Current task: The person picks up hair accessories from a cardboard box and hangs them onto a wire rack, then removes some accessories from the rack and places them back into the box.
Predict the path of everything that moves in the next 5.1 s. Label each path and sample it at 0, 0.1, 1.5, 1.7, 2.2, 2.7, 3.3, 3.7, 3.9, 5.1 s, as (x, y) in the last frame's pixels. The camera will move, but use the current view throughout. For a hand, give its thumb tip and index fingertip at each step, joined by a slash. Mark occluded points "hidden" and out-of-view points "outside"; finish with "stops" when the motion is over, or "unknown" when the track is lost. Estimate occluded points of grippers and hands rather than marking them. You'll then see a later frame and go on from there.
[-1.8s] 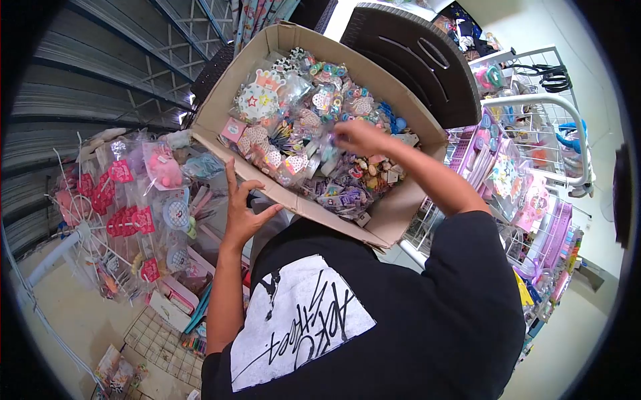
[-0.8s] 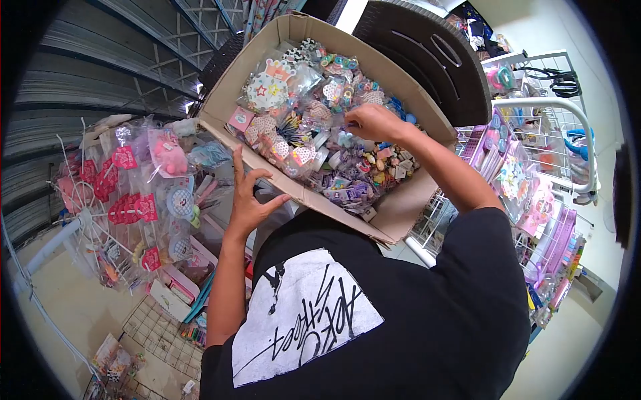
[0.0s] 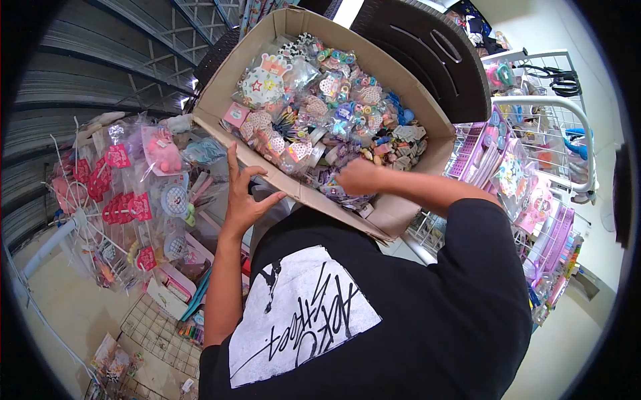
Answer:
pink charm hair tie with white tag: hidden hidden (335, 151) (325, 161) (270, 186) (237, 278) (217, 375) (193, 399) outside (188, 392)
peach charm hair tie with white tag: hidden hidden hidden hidden (384, 161) (265, 250) (211, 356) (167, 388) (162, 390) (144, 388)
left hand: (282, 193)/(264, 174) (282, 194)/(263, 175) (310, 166)/(294, 134) (318, 162)/(321, 168) (261, 192)/(267, 200) (230, 283)/(236, 282) (220, 377)/(218, 374) outside/(193, 399) outside (188, 393)/(189, 392)
right hand: (351, 187)/(348, 180) (348, 197)/(346, 191) (355, 161)/(351, 149) (328, 175)/(321, 158) (397, 172)/(398, 168) (290, 248)/(283, 231) (210, 359)/(204, 353) (164, 388)/(161, 387) (158, 390)/(157, 389) (137, 393)/(127, 389)

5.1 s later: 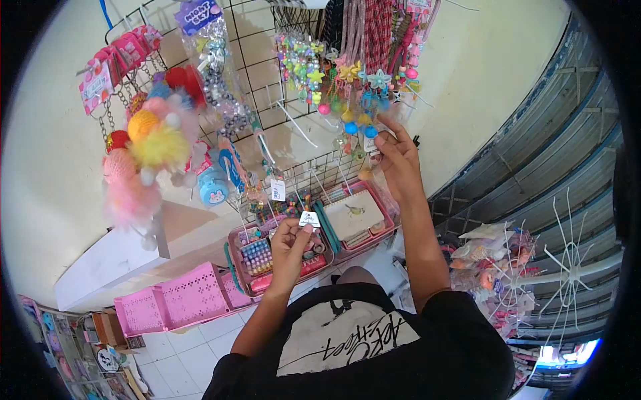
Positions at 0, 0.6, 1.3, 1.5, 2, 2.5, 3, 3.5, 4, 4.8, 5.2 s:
pink charm hair tie with white tag: (309, 226) (325, 242) (321, 248) (317, 243) (328, 214) (306, 232) (315, 240) (315, 242) (320, 237) (333, 212) (332, 209)
peach charm hair tie with white tag: (369, 160) (341, 162) (328, 169) (349, 186) (337, 153) (324, 166) (340, 149) (333, 152) (385, 146) (365, 133) hidden
left hand: (309, 228)/(308, 227) (318, 245)/(316, 244) (312, 250)/(312, 251) (311, 245)/(311, 244) (321, 208)/(321, 211) (301, 233)/(301, 234) (310, 241)/(310, 242) (310, 242)/(310, 243) (313, 238)/(313, 240) (326, 214)/(327, 216) (325, 212)/(325, 214)
right hand: (379, 141)/(381, 116) (344, 148)/(358, 100) (337, 159)/(336, 144) (352, 172)/(352, 163) (348, 140)/(351, 134) (334, 157)/(335, 149) (349, 144)/(353, 135) (343, 145)/(348, 138) (392, 143)/(396, 139) (353, 126)/(355, 113) (334, 134)/(343, 118)

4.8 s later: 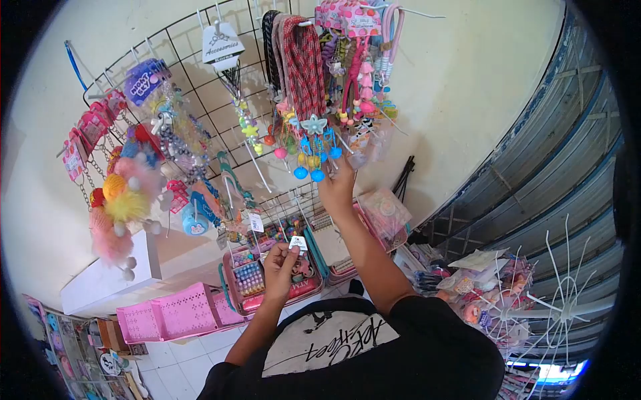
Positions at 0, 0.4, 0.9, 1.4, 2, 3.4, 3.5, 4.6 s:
pink charm hair tie with white tag: (298, 248) (298, 246) (289, 263) (288, 271) (280, 248) (253, 158) stops
left hand: (296, 249)/(297, 250) (295, 247)/(295, 248) (284, 264)/(285, 265) (282, 272)/(283, 272) (270, 254)/(276, 253) (269, 314)/(271, 310) (274, 316)/(276, 311) outside
right hand: (320, 161)/(321, 148) (302, 170)/(311, 153) (289, 167)/(295, 152) (286, 158)/(299, 149) (287, 250)/(287, 244) (263, 204)/(270, 187) (272, 240)/(276, 226) outside

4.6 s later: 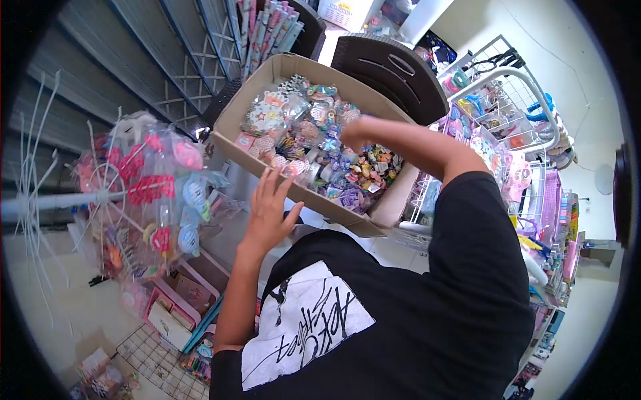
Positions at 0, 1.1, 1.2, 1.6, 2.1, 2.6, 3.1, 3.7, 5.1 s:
orange charm hair tie with white tag: hidden (293, 155) (284, 158) (242, 210) (234, 233) (202, 335) outside outside (179, 389)
yellow charm hair tie with white tag: hidden hidden hidden (351, 165) (356, 157) (226, 351) (209, 397) (146, 394) hidden
left hand: (298, 204)/(292, 175) (291, 152)/(304, 154) (284, 157)/(297, 159) (245, 207)/(258, 206) (235, 231)/(246, 227) (204, 333)/(211, 328) outside outside/(181, 399) (178, 390)/(174, 381)
right hand: (361, 152)/(360, 147) (319, 146)/(318, 148) (347, 143)/(344, 137) (357, 171)/(359, 167) (356, 158)/(358, 153) (240, 345)/(230, 350) (207, 393)/(204, 390) (146, 395)/(148, 394) outside

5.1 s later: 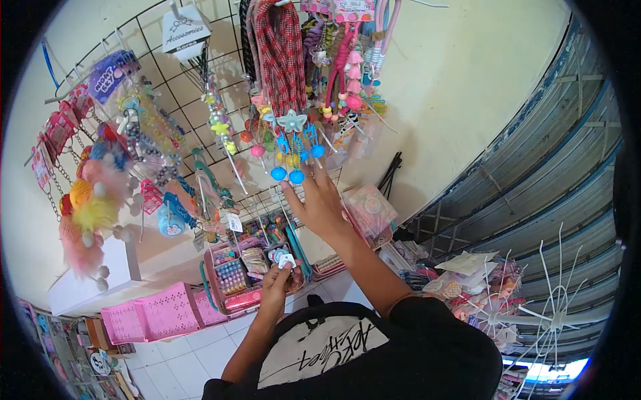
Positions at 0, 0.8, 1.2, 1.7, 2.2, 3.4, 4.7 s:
orange charm hair tie with white tag: (286, 263) (267, 237) (270, 208) (266, 198) (240, 157) hidden hidden
left hand: (288, 265)/(299, 263) (262, 245)/(273, 236) (246, 270)/(241, 243) (213, 298)/(212, 284) (206, 307)/(208, 295) outside outside
right hand: (288, 185)/(298, 161) (273, 248)/(269, 242) (263, 219)/(265, 223) (259, 205)/(255, 207) (229, 163)/(235, 161) outside outside

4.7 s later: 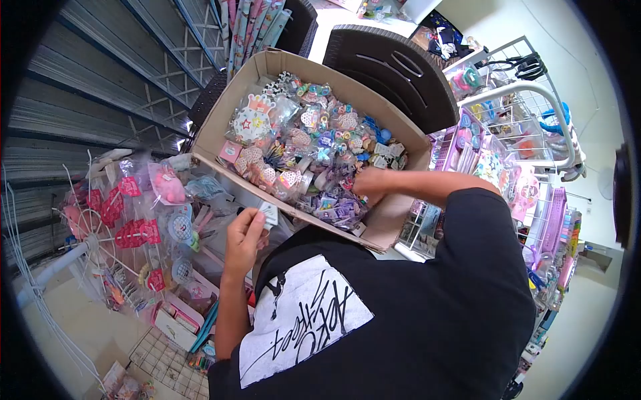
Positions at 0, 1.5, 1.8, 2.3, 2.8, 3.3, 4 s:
small charm hair tie with white tag: (268, 216) (229, 394) (236, 398) (214, 395) (207, 390) (230, 399) (235, 399)
left hand: (261, 214)/(266, 224) (229, 393)/(228, 390) (234, 398)/(235, 394) (212, 395)/(214, 392) (204, 390)/(204, 386) outside/(226, 395) outside/(234, 395)
right hand: (371, 203)/(366, 192) (177, 391)/(175, 388) outside outside outside outside outside

